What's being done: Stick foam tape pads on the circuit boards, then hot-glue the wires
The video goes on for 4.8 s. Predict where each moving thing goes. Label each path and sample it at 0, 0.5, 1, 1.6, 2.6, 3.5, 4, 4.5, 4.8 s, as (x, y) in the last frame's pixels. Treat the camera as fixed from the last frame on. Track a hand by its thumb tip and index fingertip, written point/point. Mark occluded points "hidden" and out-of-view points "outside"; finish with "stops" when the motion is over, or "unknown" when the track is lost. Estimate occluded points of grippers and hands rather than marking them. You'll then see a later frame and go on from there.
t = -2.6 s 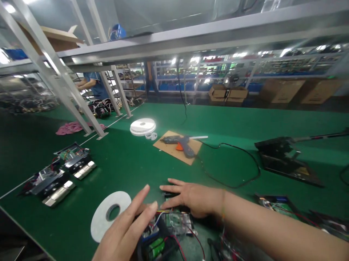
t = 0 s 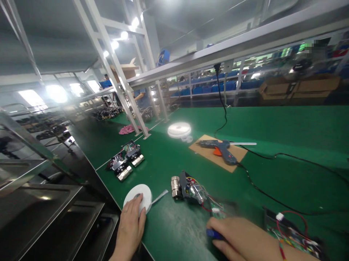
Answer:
white foam tape roll: (138, 199) (129, 197) (130, 201) (189, 199) (197, 196) (154, 200) (149, 199) stops
valve and circuit board assembly: (201, 197) (199, 198) (197, 198) (218, 213) (227, 214) (209, 200) (202, 196) (200, 194) (199, 195)
left hand: (142, 209)/(141, 197) (146, 191)/(135, 188) (136, 210)/(135, 192) (200, 212)/(199, 191) (211, 209)/(210, 190) (167, 211)/(161, 191) (207, 233)/(203, 212) (207, 227)/(209, 214) (207, 227)/(212, 220)

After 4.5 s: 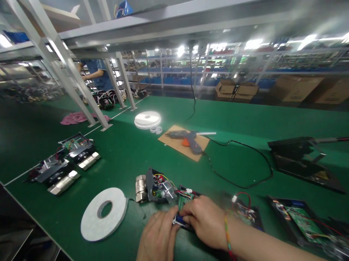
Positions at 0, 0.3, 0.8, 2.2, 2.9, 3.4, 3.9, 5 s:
valve and circuit board assembly: (168, 193) (167, 193) (170, 194) (198, 199) (198, 211) stops
valve and circuit board assembly: (81, 151) (81, 151) (81, 151) (81, 151) (89, 143) (150, 162) (157, 179) (160, 181)
left hand: (175, 226)/(176, 210) (174, 225)/(180, 215) (170, 228)/(181, 217) unknown
right hand: (187, 218)/(184, 228) (187, 220)/(185, 223) (193, 227)/(192, 228) (218, 177)/(215, 187) unknown

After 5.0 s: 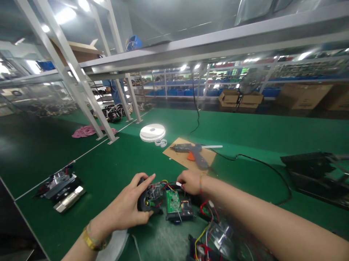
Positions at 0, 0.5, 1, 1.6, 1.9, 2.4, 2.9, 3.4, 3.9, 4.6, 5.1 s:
white foam tape roll: (112, 245) (112, 245) (112, 245) (112, 245) (97, 243) (102, 239) (121, 217) (143, 193) (148, 191) (151, 194) (96, 215)
valve and circuit board assembly: (165, 200) (165, 197) (160, 198) (152, 197) (153, 195) (153, 197) (156, 197) (168, 201) (171, 204) (174, 204) (159, 197)
left hand: (146, 211)/(155, 176) (144, 203)/(152, 172) (181, 235)/(169, 221) (158, 219)/(156, 206) (137, 219)/(124, 213) (122, 235)/(115, 222) (127, 229)/(123, 212) (152, 203)/(155, 187) (157, 202)/(161, 186) (164, 202)/(163, 179) (117, 220)/(109, 202)
right hand: (180, 190)/(180, 189) (183, 188)/(182, 187) (185, 195)/(182, 195) (167, 220)/(156, 213) (168, 208)/(167, 211) (168, 208)/(170, 217) (171, 202)/(171, 206) (173, 203)/(171, 205) (174, 202)/(171, 204) (176, 199)/(175, 205) (179, 196)/(177, 202)

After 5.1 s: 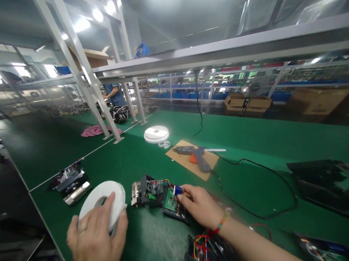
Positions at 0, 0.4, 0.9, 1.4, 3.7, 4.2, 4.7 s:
white foam tape roll: (103, 207) (107, 224) stops
valve and circuit board assembly: (161, 196) (158, 193) (156, 191) (156, 190) (173, 217) (171, 211) (168, 205)
valve and circuit board assembly: (71, 183) (71, 183) (71, 183) (71, 183) (71, 183) (71, 180) (82, 175)
left hand: (121, 214)/(115, 196) (137, 223)/(136, 206) (163, 214)/(165, 205) (163, 215)/(166, 205) (183, 245)/(161, 205) (80, 173)/(47, 174) (97, 164)/(77, 161)
right hand: (180, 196)/(178, 202) (176, 201)/(172, 204) (174, 208)/(174, 212) (173, 209)/(170, 213) (196, 191)/(196, 194) unknown

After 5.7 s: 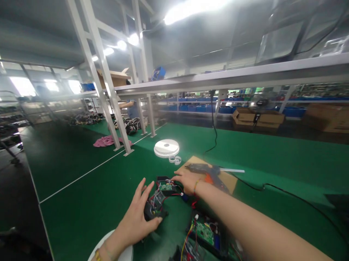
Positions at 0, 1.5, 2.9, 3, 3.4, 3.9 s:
white foam tape roll: (112, 248) (112, 248) (109, 257) (108, 258) (110, 257) (151, 194)
valve and circuit board assembly: (161, 197) (155, 198) (152, 200) (151, 201) (151, 201) (171, 206)
left hand: (156, 215)/(153, 184) (166, 235)/(164, 215) (136, 252)/(121, 240) (132, 259)/(124, 242) outside/(119, 251) (163, 198)/(162, 187)
right hand: (180, 190)/(172, 181) (169, 214)/(171, 213) (164, 217)/(165, 220) (165, 216)/(166, 220) (170, 204)/(169, 204) (177, 201)/(174, 202)

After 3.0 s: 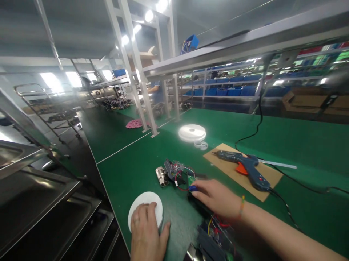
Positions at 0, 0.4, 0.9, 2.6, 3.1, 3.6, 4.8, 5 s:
white foam tape roll: (145, 212) (146, 211) (181, 172) (170, 175) (142, 208) stops
valve and circuit board assembly: (181, 177) (181, 177) (197, 186) (195, 183) (183, 177) (180, 175) stops
left hand: (163, 218)/(156, 204) (154, 224)/(153, 210) (191, 177)/(190, 167) (183, 189)/(181, 174) (173, 209)/(174, 198) (187, 194)/(191, 184) (190, 194)/(195, 195) (190, 194)/(195, 195)
right hand: (193, 193)/(193, 197) (198, 184)/(196, 184) (205, 183)/(202, 183) (203, 177)/(205, 181) (202, 181)/(198, 180) (199, 190)/(194, 189) (201, 195)/(197, 193) (204, 196)/(202, 197)

